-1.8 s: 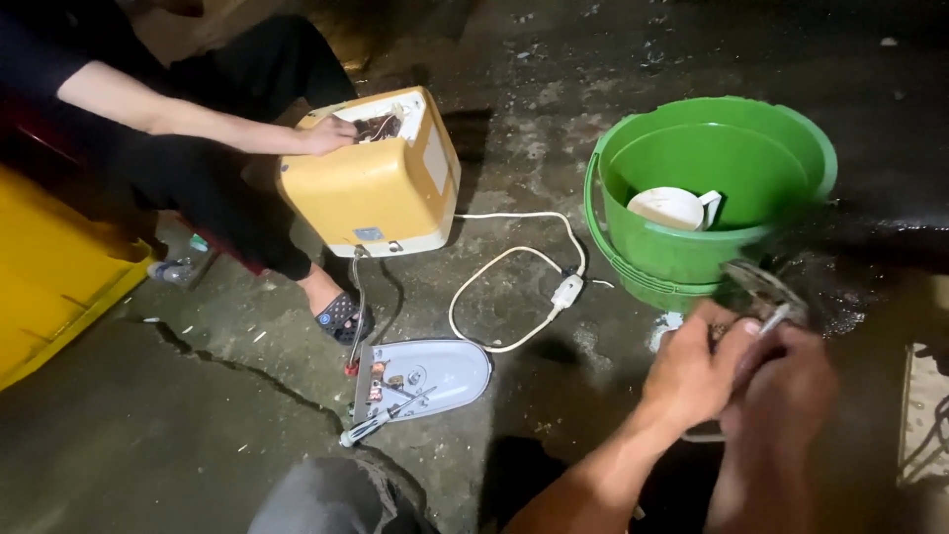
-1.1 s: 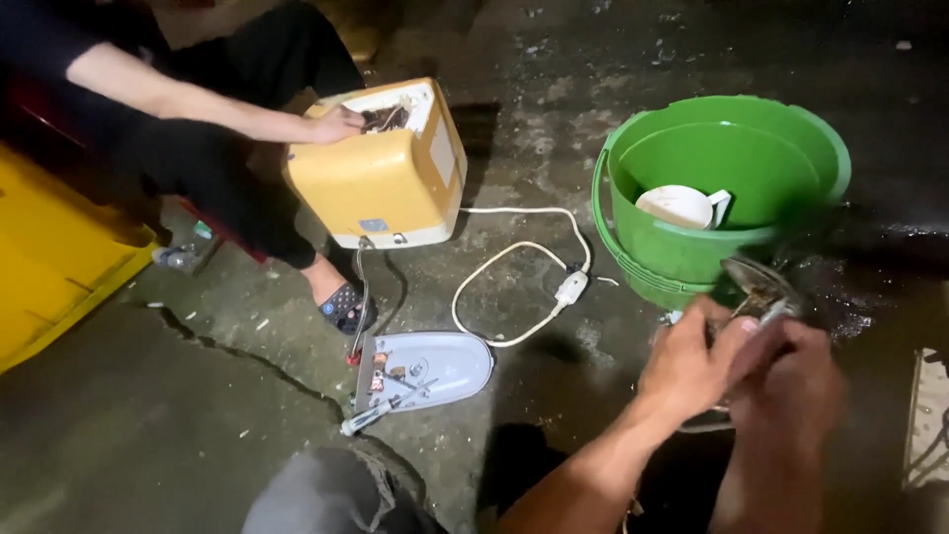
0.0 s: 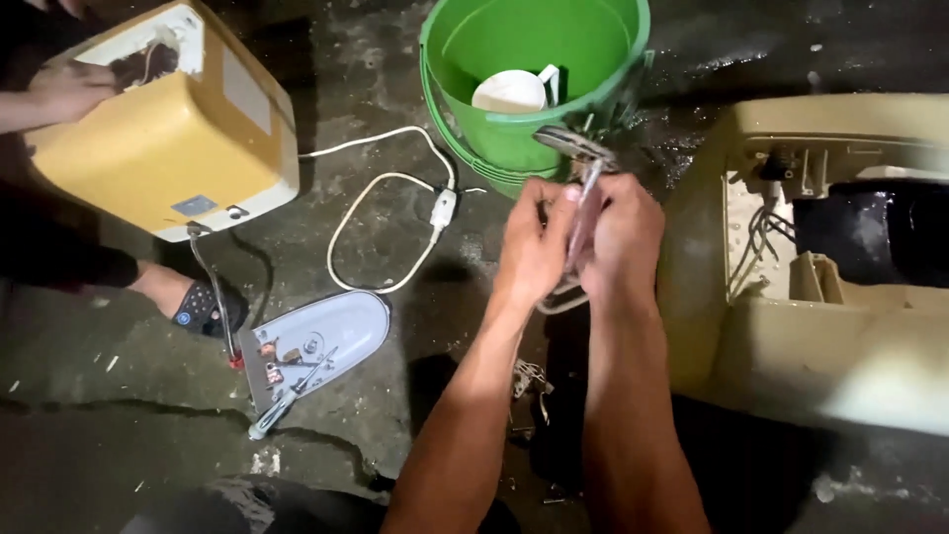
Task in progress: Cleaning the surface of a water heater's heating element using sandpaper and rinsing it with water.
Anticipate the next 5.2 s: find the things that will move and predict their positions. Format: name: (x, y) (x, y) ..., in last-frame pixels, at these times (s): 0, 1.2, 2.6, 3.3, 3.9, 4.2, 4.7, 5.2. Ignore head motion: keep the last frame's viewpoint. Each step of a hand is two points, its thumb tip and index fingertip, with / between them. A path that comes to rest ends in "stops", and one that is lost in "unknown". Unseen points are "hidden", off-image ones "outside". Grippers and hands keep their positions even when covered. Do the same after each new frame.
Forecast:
metal heating element: (574, 185) (565, 167) (559, 177) (562, 180) (595, 184) stops
folded reddish-brown sandpaper: (584, 223) (592, 220) (591, 208) (587, 221) (632, 194) (635, 214) (633, 215) (626, 221)
left hand: (566, 189)/(564, 200) (544, 183)/(540, 152) (544, 193)/(553, 156) (561, 187)/(555, 143) (578, 212)/(583, 175) (592, 210)/(594, 175) (589, 202)/(593, 166) (583, 201)/(589, 164)
right hand: (585, 184)/(573, 194) (614, 187)/(605, 172) (567, 185)/(579, 198) (564, 203)/(575, 214) (609, 185)/(619, 196) (614, 202)/(620, 204) (616, 202)/(621, 207) (608, 203)/(614, 210)

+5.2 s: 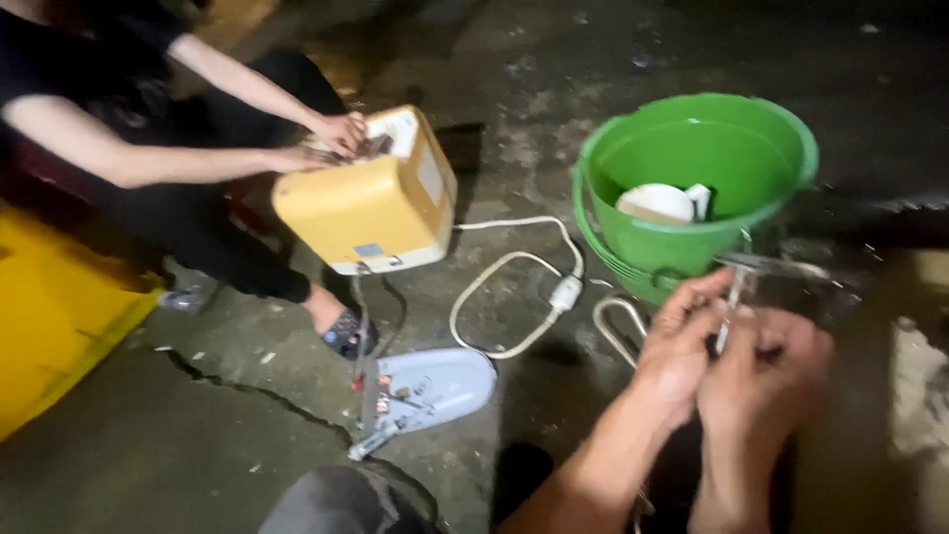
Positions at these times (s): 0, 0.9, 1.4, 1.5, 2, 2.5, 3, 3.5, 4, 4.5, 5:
metal heating element: (734, 300) (718, 279) (725, 287) (735, 289) (726, 284) (722, 291) (725, 279) (713, 284) (714, 278) (651, 265) (672, 292)
folded reddish-brown sandpaper: (765, 341) (741, 327) (764, 327) (779, 318) (762, 335) (763, 330) (765, 316) (756, 328) (744, 331) (801, 359) (776, 349)
left hand: (721, 312)/(732, 279) (709, 287)/(711, 249) (718, 299)/(721, 263) (722, 306)/(724, 268) (713, 302)/(716, 264) (711, 306)/(716, 270) (710, 302)/(715, 267) (707, 300)/(713, 266) (704, 294)/(711, 259) (625, 261)/(636, 227) (655, 282)/(671, 247)
right hand: (748, 320)/(753, 327) (719, 302)/(721, 316) (735, 295)/(747, 308) (740, 289)/(754, 300) (735, 301)/(744, 321) (735, 295)/(746, 321) (731, 290)/(742, 315) (725, 292)/(734, 311) (722, 295)/(734, 319) (843, 309)/(845, 337) (832, 312)/(812, 317)

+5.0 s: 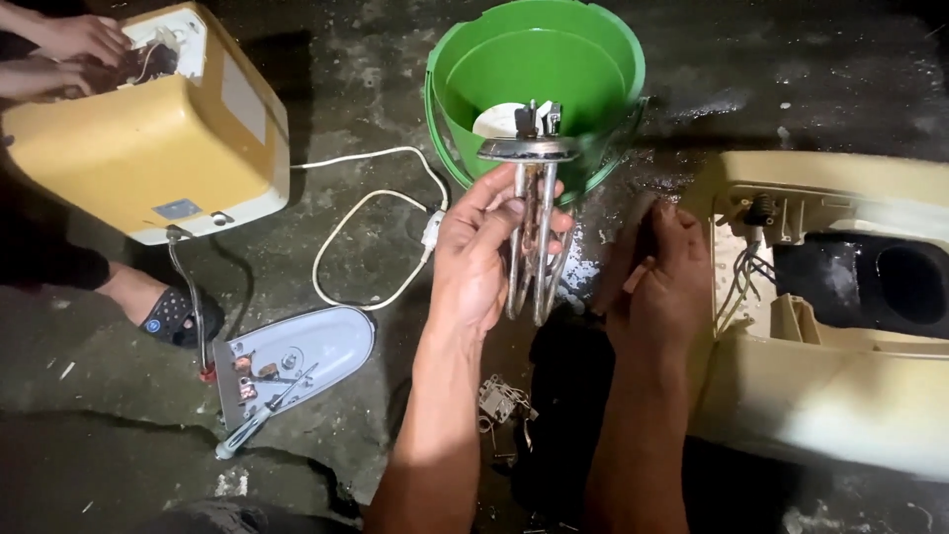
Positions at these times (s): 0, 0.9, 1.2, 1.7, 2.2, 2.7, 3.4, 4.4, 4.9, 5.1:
metal heating element: (531, 211) (520, 231) (528, 231) (552, 231) (579, 169) (536, 212) (532, 217) (518, 229) stops
folded reddish-brown sandpaper: (626, 252) (582, 266) (584, 268) (583, 273) (567, 263) (546, 296) (545, 303) (533, 306) stops
left hand: (513, 203)/(525, 162) (508, 197)/(518, 203) (517, 198)/(525, 201) (539, 184)/(551, 173) (553, 159)/(586, 143) (510, 207)/(533, 186) (527, 211)/(538, 189) (504, 224)/(514, 205) (506, 228)/(506, 211) (508, 227)/(501, 213)
right hand: (668, 209)/(652, 216) (604, 221)/(598, 211) (610, 221)/(605, 216) (602, 204)/(595, 223) (628, 167)/(600, 159) (571, 187)/(567, 181) (569, 182)/(572, 201) (558, 190)/(547, 196) stops

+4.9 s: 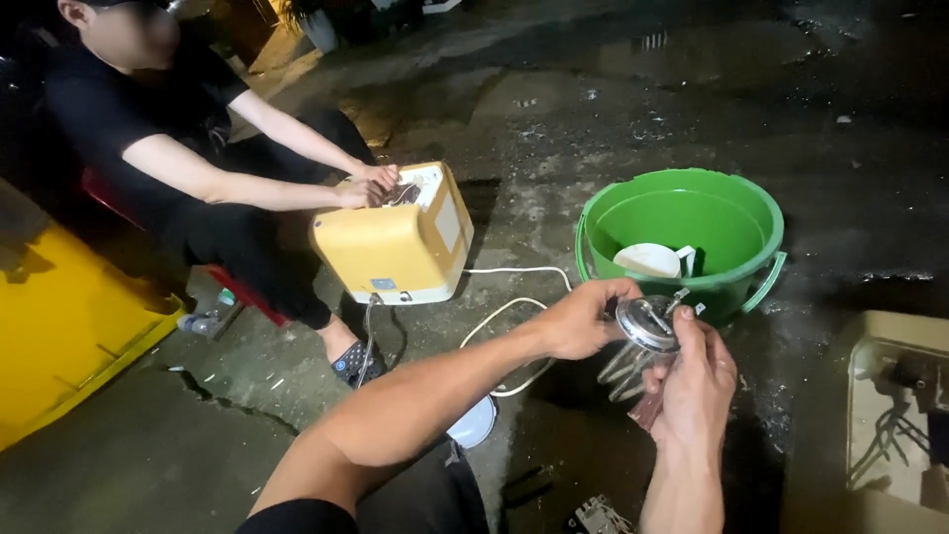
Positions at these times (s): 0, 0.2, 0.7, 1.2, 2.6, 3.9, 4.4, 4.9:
metal heating element: (642, 341) (642, 343) (643, 342) (640, 343) (639, 337) (642, 341) (638, 344) (629, 322)
folded reddish-brown sandpaper: (647, 409) (646, 410) (647, 411) (646, 410) (646, 403) (648, 400) (643, 402) (660, 379)
left hand: (633, 335)/(634, 322) (634, 335)/(630, 322) (632, 331)/(630, 322) (624, 336)/(645, 323) (625, 327)/(645, 312) (613, 347)/(639, 319) (623, 332)/(646, 329) (628, 309)/(625, 320)
right hand: (690, 314)/(678, 319) (687, 313)/(675, 320) (686, 315)/(674, 323) (686, 314)/(674, 322) (689, 309)/(673, 312) (690, 315)/(674, 311) (687, 317)/(667, 316) (715, 331)/(684, 321)

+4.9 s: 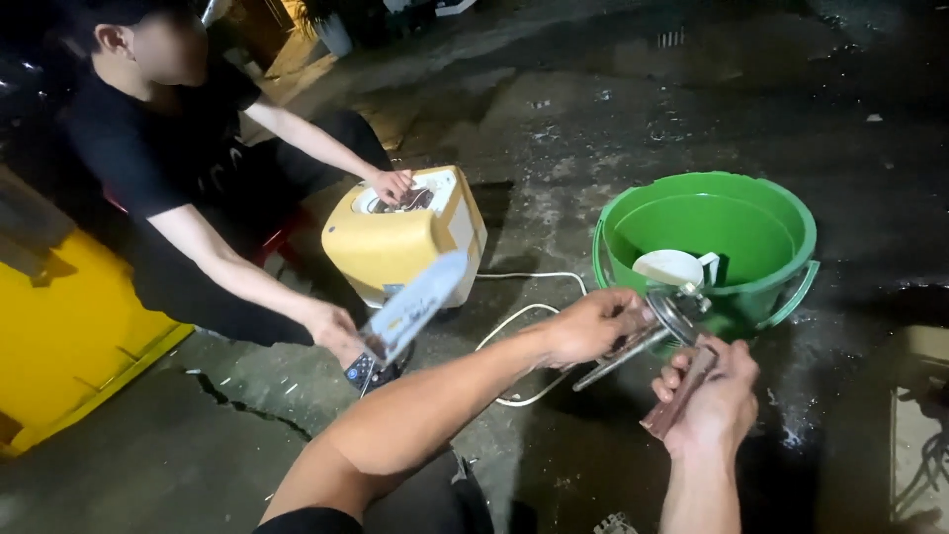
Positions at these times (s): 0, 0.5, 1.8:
folded reddish-brown sandpaper: (678, 393) (666, 380) (655, 369)
left hand: (644, 320)/(640, 331) (623, 315)/(636, 319) (639, 347)/(642, 307)
right hand: (736, 344)/(703, 332) (694, 335)/(693, 331) (676, 343)/(690, 321)

